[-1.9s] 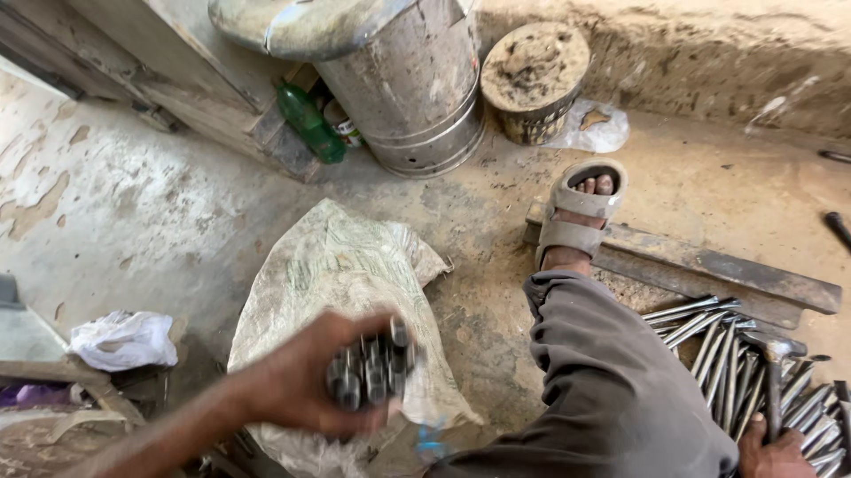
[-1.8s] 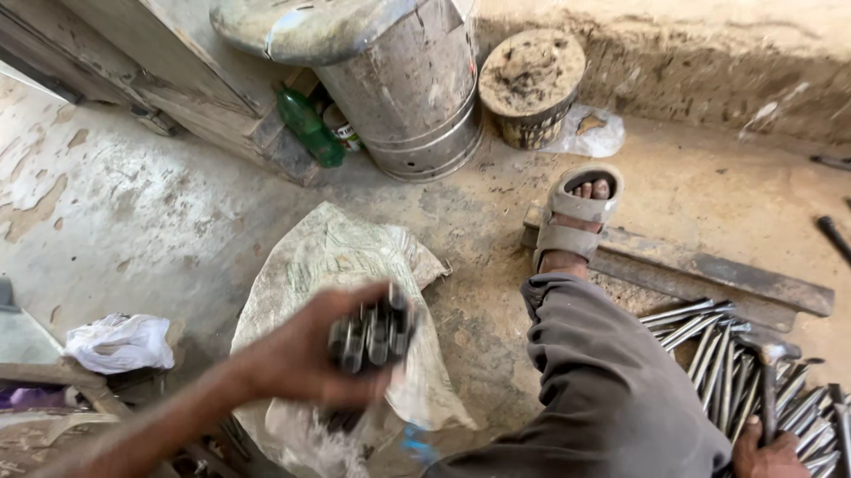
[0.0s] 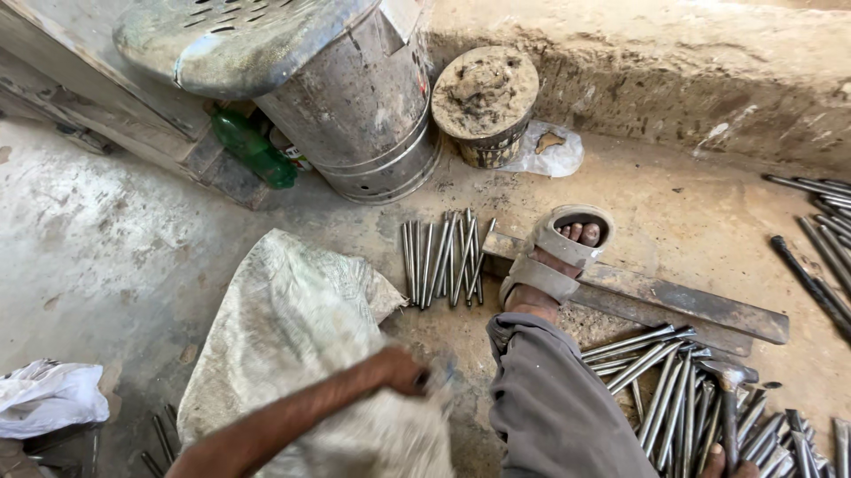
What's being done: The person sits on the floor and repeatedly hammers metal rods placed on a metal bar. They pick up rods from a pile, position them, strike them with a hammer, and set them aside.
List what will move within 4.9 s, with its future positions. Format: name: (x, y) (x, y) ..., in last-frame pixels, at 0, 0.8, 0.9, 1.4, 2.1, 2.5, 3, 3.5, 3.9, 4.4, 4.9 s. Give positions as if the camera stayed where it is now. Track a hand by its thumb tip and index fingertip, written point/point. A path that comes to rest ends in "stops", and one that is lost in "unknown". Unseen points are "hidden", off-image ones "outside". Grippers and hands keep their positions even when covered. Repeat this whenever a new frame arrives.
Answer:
hammer: (729, 405) (731, 405) (731, 404) (725, 421) (696, 414) (746, 400) (724, 370) (770, 371) (728, 378) (723, 366) outside
steel rod: (464, 259) (464, 259) (464, 259) (481, 240) (675, 305) (677, 308) (674, 304) stops
left hand: (421, 390)/(414, 383) (458, 313)/(447, 307) (471, 280)/(455, 270) (455, 260)/(444, 252) (608, 304)/(605, 296) (604, 318)/(605, 310) (612, 316)/(613, 306) (611, 319)/(612, 309) (610, 320)/(611, 308) (604, 318)/(607, 309) (605, 316)/(604, 309)
right hand: (726, 425)/(736, 456) (721, 423)/(735, 460) (721, 421)/(734, 459) (715, 462)/(738, 476) (691, 455)/(712, 469) (728, 464)/(703, 470) (725, 427)/(701, 439) (736, 408)/(718, 413) (717, 424)/(702, 429) (737, 407)/(734, 419) (818, 421)/(795, 408)

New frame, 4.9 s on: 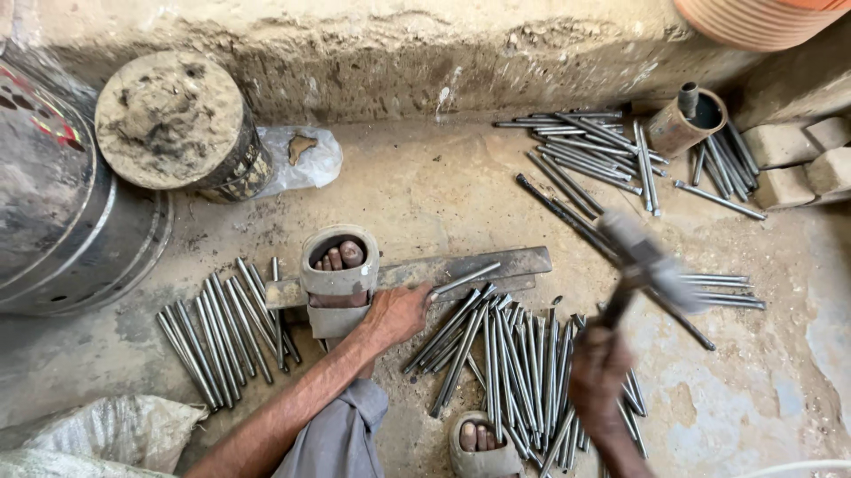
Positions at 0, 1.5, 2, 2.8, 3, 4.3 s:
hammer: (626, 289) (534, 301) (536, 291) (600, 291) (541, 297) (518, 301)
right hand: (592, 328)/(577, 318) (540, 339)/(542, 348) (550, 331)/(550, 339) (574, 339)/(566, 346) (551, 336)/(554, 352) (530, 330)/(535, 338)

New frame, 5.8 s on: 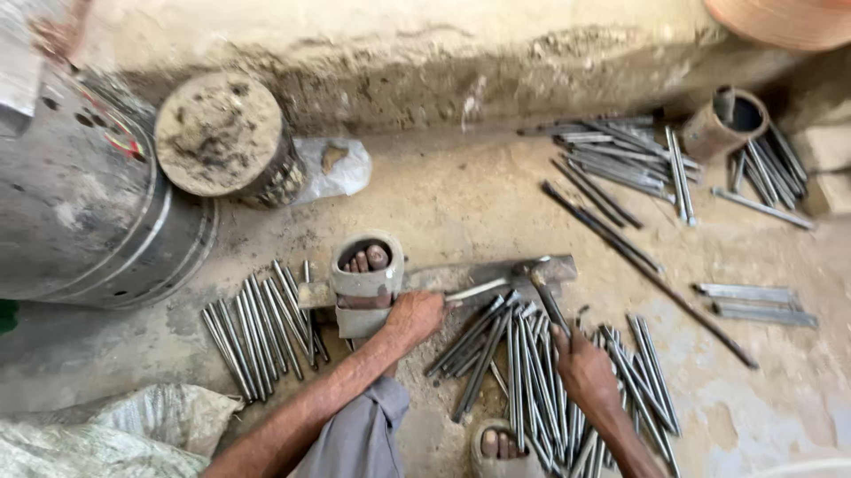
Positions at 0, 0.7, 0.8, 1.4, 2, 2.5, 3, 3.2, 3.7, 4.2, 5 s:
hammer: (547, 297) (536, 306) (535, 306) (537, 308) (652, 292) (574, 292) (539, 297) (550, 303) (540, 299) (540, 303) (529, 310)
steel rod: (472, 292) (465, 314) (465, 310) (472, 291) (473, 291) (468, 292) (469, 292) (475, 289) (440, 308) (442, 310) (469, 293)
left hand: (454, 302)/(433, 306) (449, 314)/(441, 310) (450, 311)/(441, 309) (449, 306)/(428, 310) (447, 306)/(430, 310) (440, 307)/(430, 309) (449, 309)/(432, 310) (454, 307)/(437, 308) (447, 310)/(444, 312) (449, 310)/(434, 324) (460, 305)/(429, 314)
right hand: (556, 326)/(561, 337) (543, 334)/(551, 338) (543, 336)/(549, 341) (549, 349)/(556, 348) (609, 344)/(609, 330) (584, 341)/(581, 346) (554, 325)/(561, 338) (560, 333)/(560, 349) (551, 339)/(564, 338) (547, 340)/(559, 341) (541, 344)/(550, 342)

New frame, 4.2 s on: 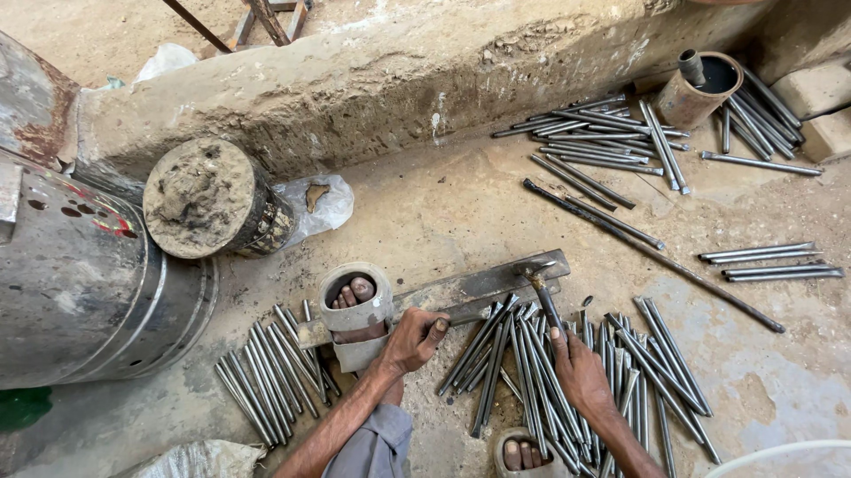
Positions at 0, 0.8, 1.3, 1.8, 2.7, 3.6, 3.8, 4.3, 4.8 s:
hammer: (545, 299) (533, 308) (552, 300) (542, 303) (519, 316) (532, 310) (561, 305) (552, 311) (547, 292)
steel rod: (440, 325) (469, 302) (475, 300) (470, 301) (464, 305) (471, 299) (474, 299) (477, 294) (479, 295)
left hand: (445, 324)/(437, 339) (461, 315)/(433, 330) (460, 315)/(436, 327) (458, 318)/(435, 326) (456, 317)/(436, 327) (459, 318)/(437, 327) (459, 317)/(438, 326) (454, 315)/(442, 303) (439, 317)/(438, 314)
right hand: (557, 336)/(572, 334) (550, 341)/(562, 337) (559, 340)/(561, 346) (556, 336)/(566, 337) (542, 352)/(548, 350) (553, 346)/(555, 355) (576, 349)/(574, 368) (571, 355)/(571, 364) (568, 345)/(566, 352)

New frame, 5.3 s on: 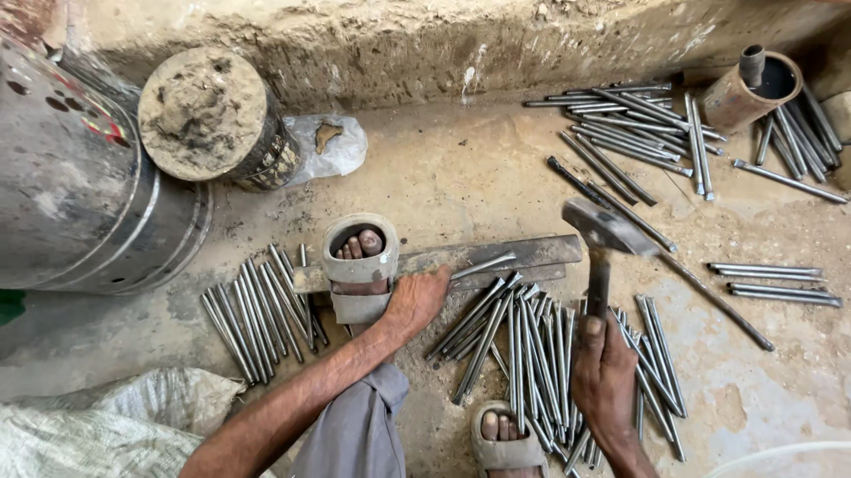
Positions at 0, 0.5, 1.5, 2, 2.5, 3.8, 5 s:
hammer: (600, 270) (558, 287) hidden hidden (569, 327) (559, 297) (633, 259)
steel rod: (479, 267) (478, 267) hidden hidden (528, 289) stops
steel rod: hidden hidden hidden hidden (271, 255) (487, 264) (489, 269)
left hand: (438, 282)/(436, 280) (436, 282)/(434, 281) (393, 275)/(395, 270) (326, 320)/(291, 308) (276, 313)/(279, 302) (442, 293)/(437, 284) (457, 289)/(440, 300)
right hand: (590, 327)/(578, 329) (558, 328)/(552, 326) unknown

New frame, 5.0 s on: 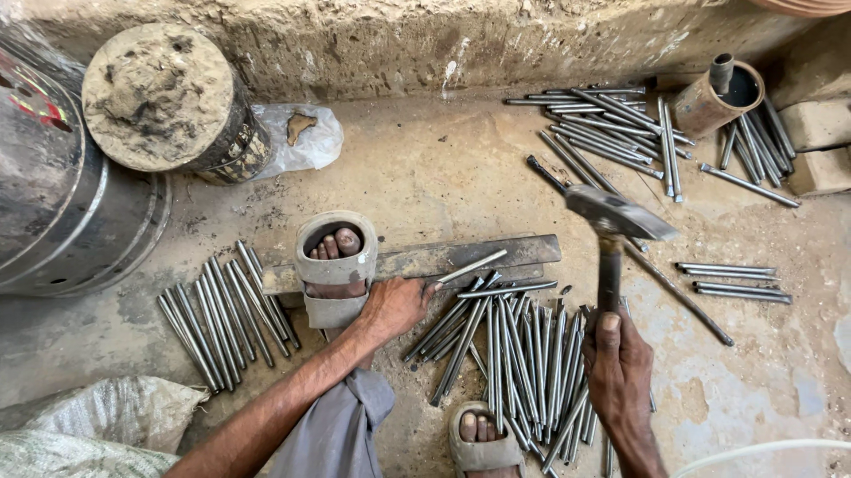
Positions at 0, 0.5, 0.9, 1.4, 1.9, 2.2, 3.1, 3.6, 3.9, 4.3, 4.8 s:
hammer: (610, 259) (646, 245) (576, 260) (562, 267) (550, 278) (537, 289) (557, 272) (574, 264) (573, 285) (594, 269) (565, 282)
left hand: (436, 289)/(418, 299) (435, 288)/(419, 298) (435, 287)/(417, 297) (436, 287)/(415, 300) (434, 287)/(421, 294) (432, 294)/(427, 277) (432, 289)/(428, 278) (432, 287)/(427, 282) (431, 287)/(429, 281) (427, 291)/(425, 282) (427, 292)/(424, 287)
right hand: (602, 324)/(582, 327) (622, 312)/(602, 314) (584, 313)/(574, 328) (569, 313)/(565, 325) (560, 325)/(552, 344) (546, 332)/(541, 347) (562, 322)/(555, 334) (587, 324)/(572, 330) (563, 323)/(551, 327) (573, 318)/(566, 314) (556, 327)/(557, 329)

